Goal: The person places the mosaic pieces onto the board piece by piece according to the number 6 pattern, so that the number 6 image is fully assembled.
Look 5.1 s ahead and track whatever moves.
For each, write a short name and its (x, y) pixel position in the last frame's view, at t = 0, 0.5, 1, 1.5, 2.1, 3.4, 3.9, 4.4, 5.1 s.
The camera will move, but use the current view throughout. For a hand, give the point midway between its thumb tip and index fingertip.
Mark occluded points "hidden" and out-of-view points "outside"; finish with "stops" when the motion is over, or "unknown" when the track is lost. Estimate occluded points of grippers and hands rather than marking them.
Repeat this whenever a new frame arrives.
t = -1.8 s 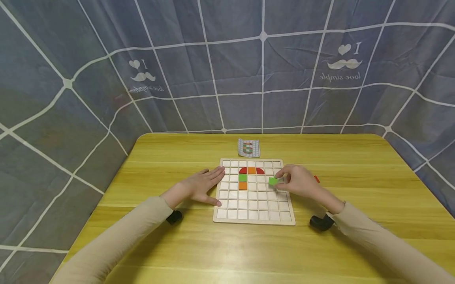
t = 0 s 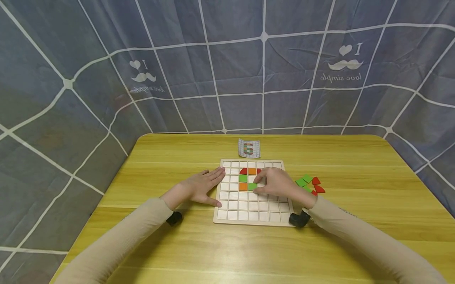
right hand: (252, 189) (252, 189) (259, 188) (273, 182) (298, 173) (318, 176) (317, 180) stops

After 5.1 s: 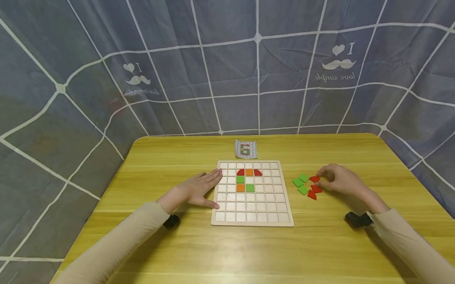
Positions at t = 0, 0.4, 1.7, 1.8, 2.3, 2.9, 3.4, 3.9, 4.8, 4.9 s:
red quarter-circle mosaic tile: (315, 179) (314, 178) (313, 178) (312, 177) (300, 176) (286, 176) (272, 181) (263, 186) (259, 186) (259, 186)
right hand: (315, 181) (312, 180) (310, 180) (309, 180) (298, 178) (283, 179) (269, 184) (259, 189) (254, 190) (254, 190)

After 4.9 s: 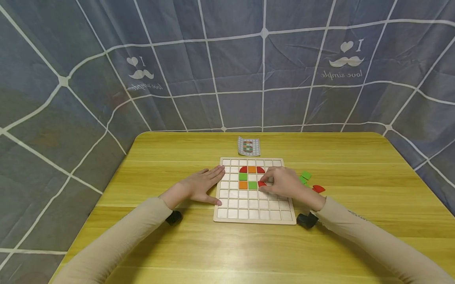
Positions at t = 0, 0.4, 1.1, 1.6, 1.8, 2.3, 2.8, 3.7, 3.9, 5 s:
right hand: (257, 188) (258, 188) (257, 187) (259, 188) (259, 188) (259, 188) (268, 183) (296, 175) (303, 175) (308, 178)

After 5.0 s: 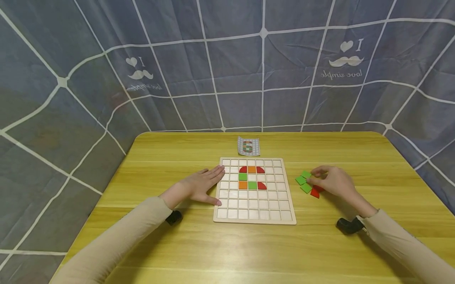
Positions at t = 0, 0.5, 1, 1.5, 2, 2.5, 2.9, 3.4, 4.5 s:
green square mosaic tile: (306, 175) (306, 175) (307, 175) (306, 175) (304, 173) (298, 174) (291, 176) (281, 185) (263, 195)
right hand: (308, 177) (307, 176) (307, 176) (307, 176) (305, 175) (299, 175) (292, 179) (282, 187) (263, 197)

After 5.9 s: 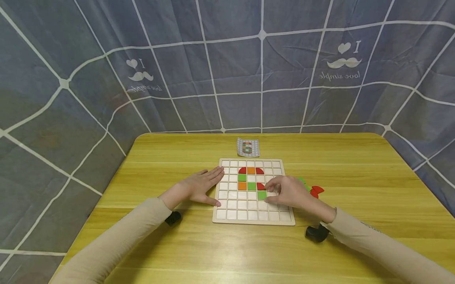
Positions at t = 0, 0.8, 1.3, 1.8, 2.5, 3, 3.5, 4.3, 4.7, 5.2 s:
right hand: (263, 195) (269, 192) (289, 182) (303, 183) (317, 187) (315, 190) stops

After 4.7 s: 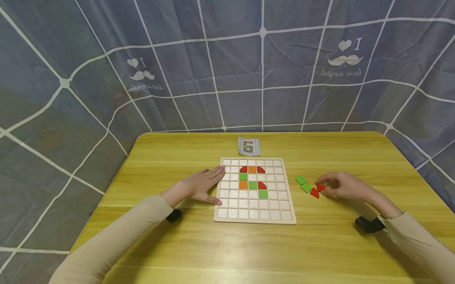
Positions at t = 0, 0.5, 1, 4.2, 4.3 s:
red quarter-circle mosaic tile: (320, 188) (319, 188) (319, 187) (282, 192) (279, 193)
right hand: (317, 190) (316, 189) (315, 190) (276, 196) (274, 196)

